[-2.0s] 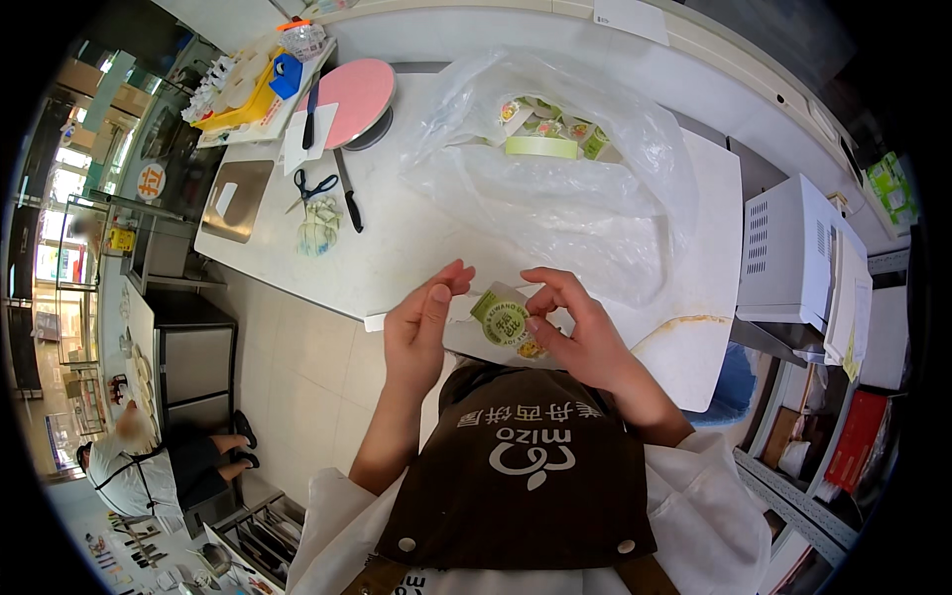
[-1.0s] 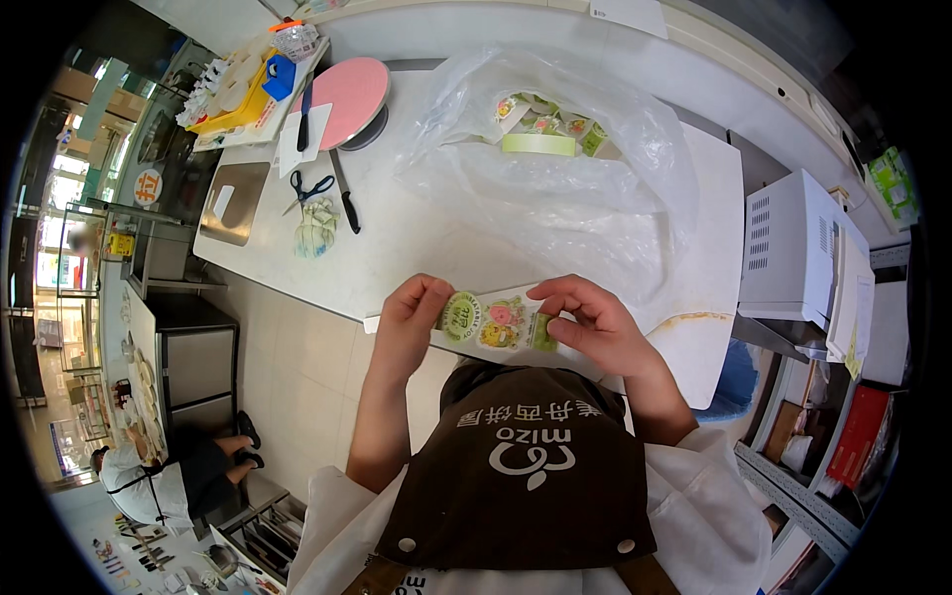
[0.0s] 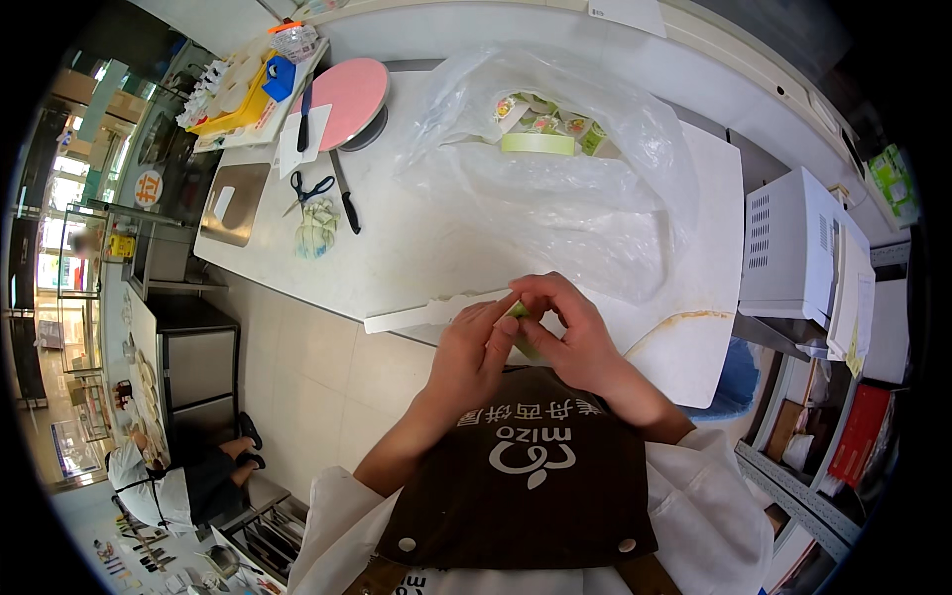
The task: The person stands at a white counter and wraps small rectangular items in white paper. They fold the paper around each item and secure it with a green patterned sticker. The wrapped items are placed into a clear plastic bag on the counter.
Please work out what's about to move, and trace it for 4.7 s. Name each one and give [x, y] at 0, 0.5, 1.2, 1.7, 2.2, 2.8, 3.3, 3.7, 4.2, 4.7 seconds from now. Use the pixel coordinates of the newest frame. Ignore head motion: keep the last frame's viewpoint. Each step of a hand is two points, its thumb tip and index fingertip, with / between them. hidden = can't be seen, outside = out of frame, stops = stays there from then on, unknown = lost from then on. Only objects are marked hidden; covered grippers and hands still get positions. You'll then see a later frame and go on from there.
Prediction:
green printed paper band: [521, 324] [477, 323] [505, 325] [512, 333] [489, 332] [452, 294] [552, 123] [534, 125] stops
stack of white paper strips: [454, 308] [454, 308] [454, 308] [454, 308] [454, 308] [454, 308] [454, 308] [465, 287] [473, 312] [472, 313]
left hand: [514, 323]/[519, 294] [428, 289]/[463, 280] [497, 326]/[496, 281] [494, 321]/[500, 301] [455, 313]/[466, 291] [428, 324]/[440, 305] [390, 227]/[402, 219] [421, 249]/[428, 242] [453, 332]/[453, 304] [447, 328]/[450, 302]
right hand: [524, 323]/[515, 284] [516, 351]/[504, 328] [514, 342]/[513, 321] [513, 339]/[520, 312] [518, 350]/[505, 321] [457, 349]/[469, 341] [558, 153]/[557, 135] [520, 275]/[518, 256] [510, 322]/[507, 296] [514, 321]/[513, 298]

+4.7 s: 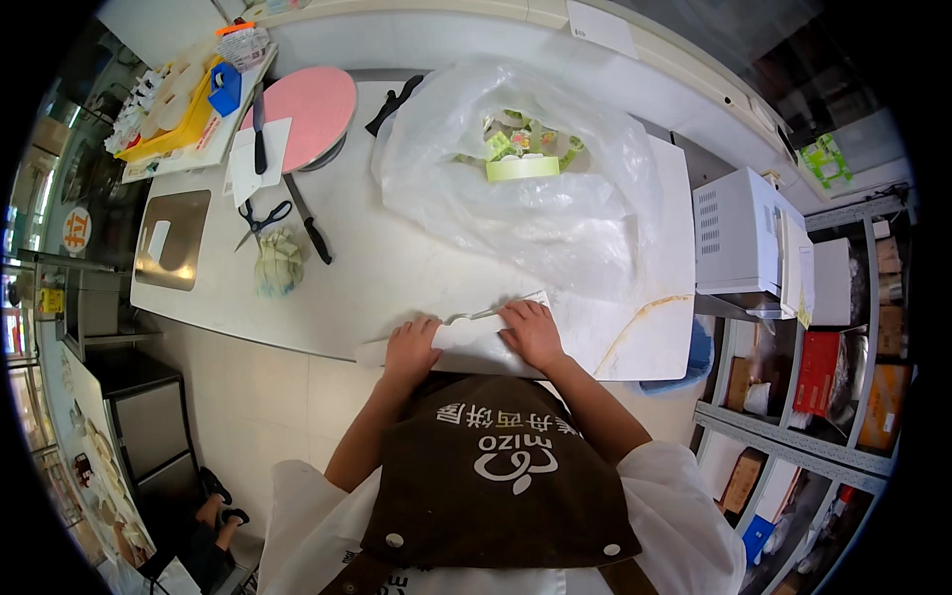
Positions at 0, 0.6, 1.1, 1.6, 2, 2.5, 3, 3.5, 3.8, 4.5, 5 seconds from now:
green printed paper band: [469, 324] [474, 314] [476, 323] [489, 368] [485, 373] [506, 377] [527, 417] [491, 484] [494, 486] [571, 381] [529, 333]
left hand: [438, 351]/[438, 324] [418, 327]/[416, 320] [373, 291]/[375, 289] [382, 284]/[395, 308] [455, 315]/[455, 340] [489, 352]/[484, 366] [504, 405]/[498, 411] [474, 467]/[465, 467] [479, 470]/[465, 474] [553, 366]/[546, 378] [531, 361]/[515, 316]
right hand: [505, 333]/[501, 311] [535, 319]/[533, 322] [565, 346]/[564, 342] [603, 313]/[589, 312] [519, 345]/[512, 307] [513, 386]/[506, 335] [533, 428]/[536, 396] [500, 485]/[510, 483] [506, 478]/[514, 474] [584, 370]/[587, 367] [550, 322]/[554, 328]

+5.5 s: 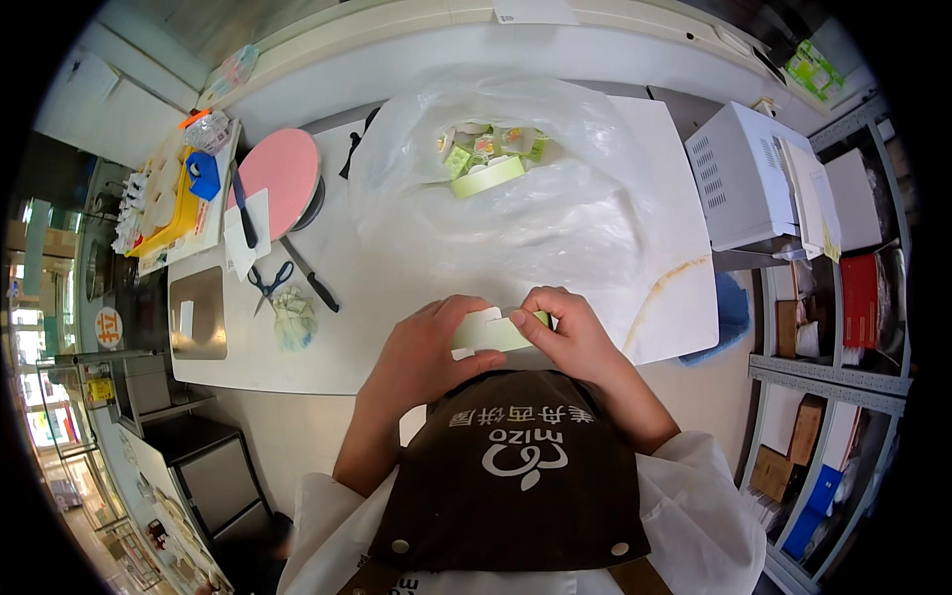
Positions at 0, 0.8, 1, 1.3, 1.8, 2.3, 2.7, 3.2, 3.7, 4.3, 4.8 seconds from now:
green printed paper band: [494, 330] [542, 337] [555, 335] [563, 341] [562, 338] [559, 354] [559, 362] [563, 361] stops
left hand: [501, 357]/[485, 308] [541, 361]/[537, 314] [556, 358]/[545, 315] [564, 368]/[548, 320] [546, 347]/[537, 325] [538, 359]/[532, 353] [561, 384]/[547, 356] stops
right hand: [515, 317]/[525, 324] [558, 321]/[564, 325] [571, 330]/[569, 315] [582, 355]/[569, 321] [586, 354]/[576, 319] [578, 367]/[565, 336] stops

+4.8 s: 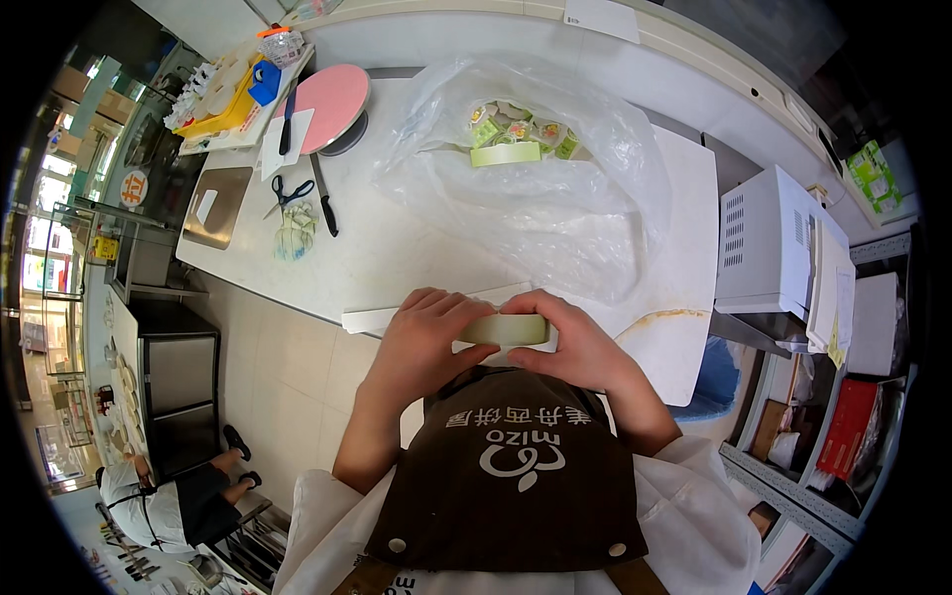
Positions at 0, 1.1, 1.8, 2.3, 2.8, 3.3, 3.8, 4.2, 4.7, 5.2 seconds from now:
green printed paper band: [504, 329] [487, 320] [516, 296] [502, 314] [502, 319] [488, 284] [494, 310] [507, 316] [486, 306] [504, 309]
left hand: [489, 351]/[489, 315] [486, 327]/[487, 293] [508, 348]/[514, 301] [501, 331]/[505, 292] [490, 320]/[497, 298] [487, 315]/[473, 255] [483, 312]/[486, 281] [491, 313]/[498, 297] [483, 311]/[480, 270] [490, 312]/[497, 294]
right hand: [514, 348]/[511, 317] [514, 338]/[514, 327] [515, 332]/[499, 305] [515, 334]/[505, 317] [510, 331]/[501, 310] [521, 326]/[515, 314] [524, 323]/[518, 309] [511, 330]/[501, 310] [513, 325]/[504, 306] [518, 321]/[515, 309]

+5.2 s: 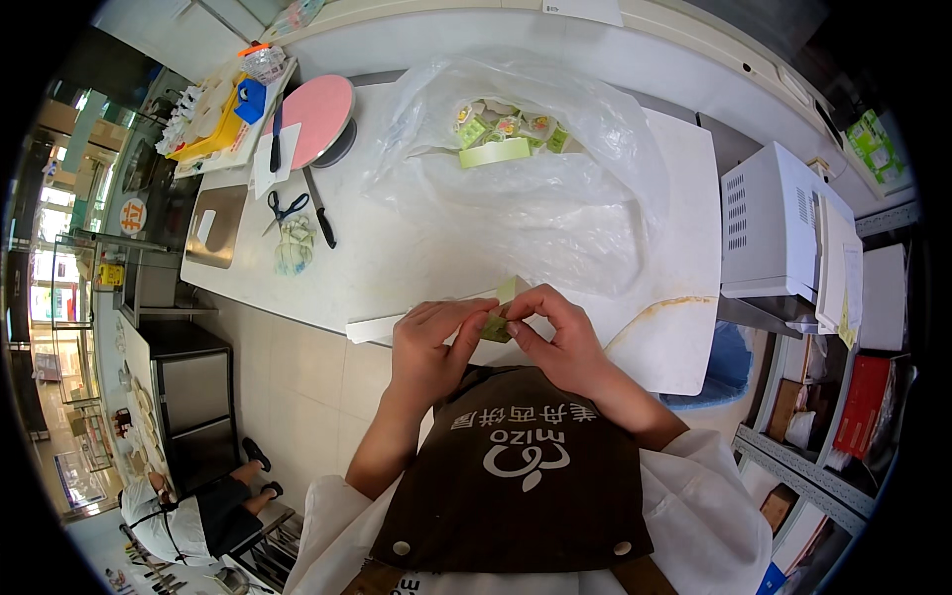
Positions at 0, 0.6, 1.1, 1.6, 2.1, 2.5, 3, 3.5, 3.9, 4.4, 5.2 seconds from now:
green printed paper band: [500, 314] [497, 326] [485, 316] [531, 294] [507, 281] [486, 139] [496, 124] stops
green printed paper band: hidden hidden hidden hidden hidden hidden hidden [444, 314] [448, 315] [454, 305] [519, 376]
left hand: [484, 319]/[489, 300] [483, 310]/[498, 285] [454, 302]/[472, 270] [493, 331]/[500, 308] [450, 278]/[471, 271] [456, 150]/[484, 164] [466, 261]/[471, 264] [422, 339]/[414, 305] [429, 339]/[429, 307] [431, 327]/[429, 294] [425, 367]/[426, 362]
right hand: [514, 326]/[510, 314] [517, 322]/[515, 307] [525, 314]/[518, 297] [583, 273]/[568, 241] [547, 288]/[536, 246] [577, 301]/[574, 268] [544, 313]/[537, 291] [487, 326]/[476, 300] [496, 325]/[489, 299] [493, 316]/[493, 293] [609, 398]/[608, 394]

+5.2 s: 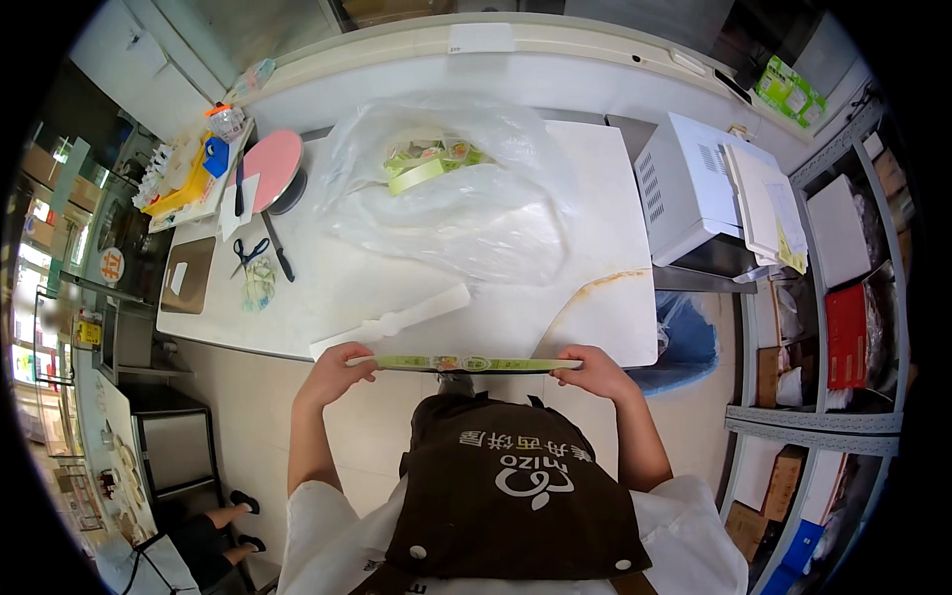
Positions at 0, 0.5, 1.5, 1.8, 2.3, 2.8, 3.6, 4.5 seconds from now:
green printed paper band: [461, 363] [470, 367] [400, 308] [409, 286] [414, 278] [416, 283] [419, 287] [418, 276]
left hand: [374, 364]/[375, 362] [331, 352]/[344, 360] [382, 285]/[389, 301] [400, 277]/[402, 284] [400, 262]/[402, 269] [398, 268]/[399, 282] [405, 272]/[405, 282] [423, 296]/[418, 261]
right hand: [555, 373]/[555, 372] [613, 328]/[601, 327] [410, 312]/[394, 274] [408, 295]/[395, 250] [420, 284]/[424, 281] [419, 284]/[428, 279] [420, 276]/[424, 266] [430, 260]/[431, 249]

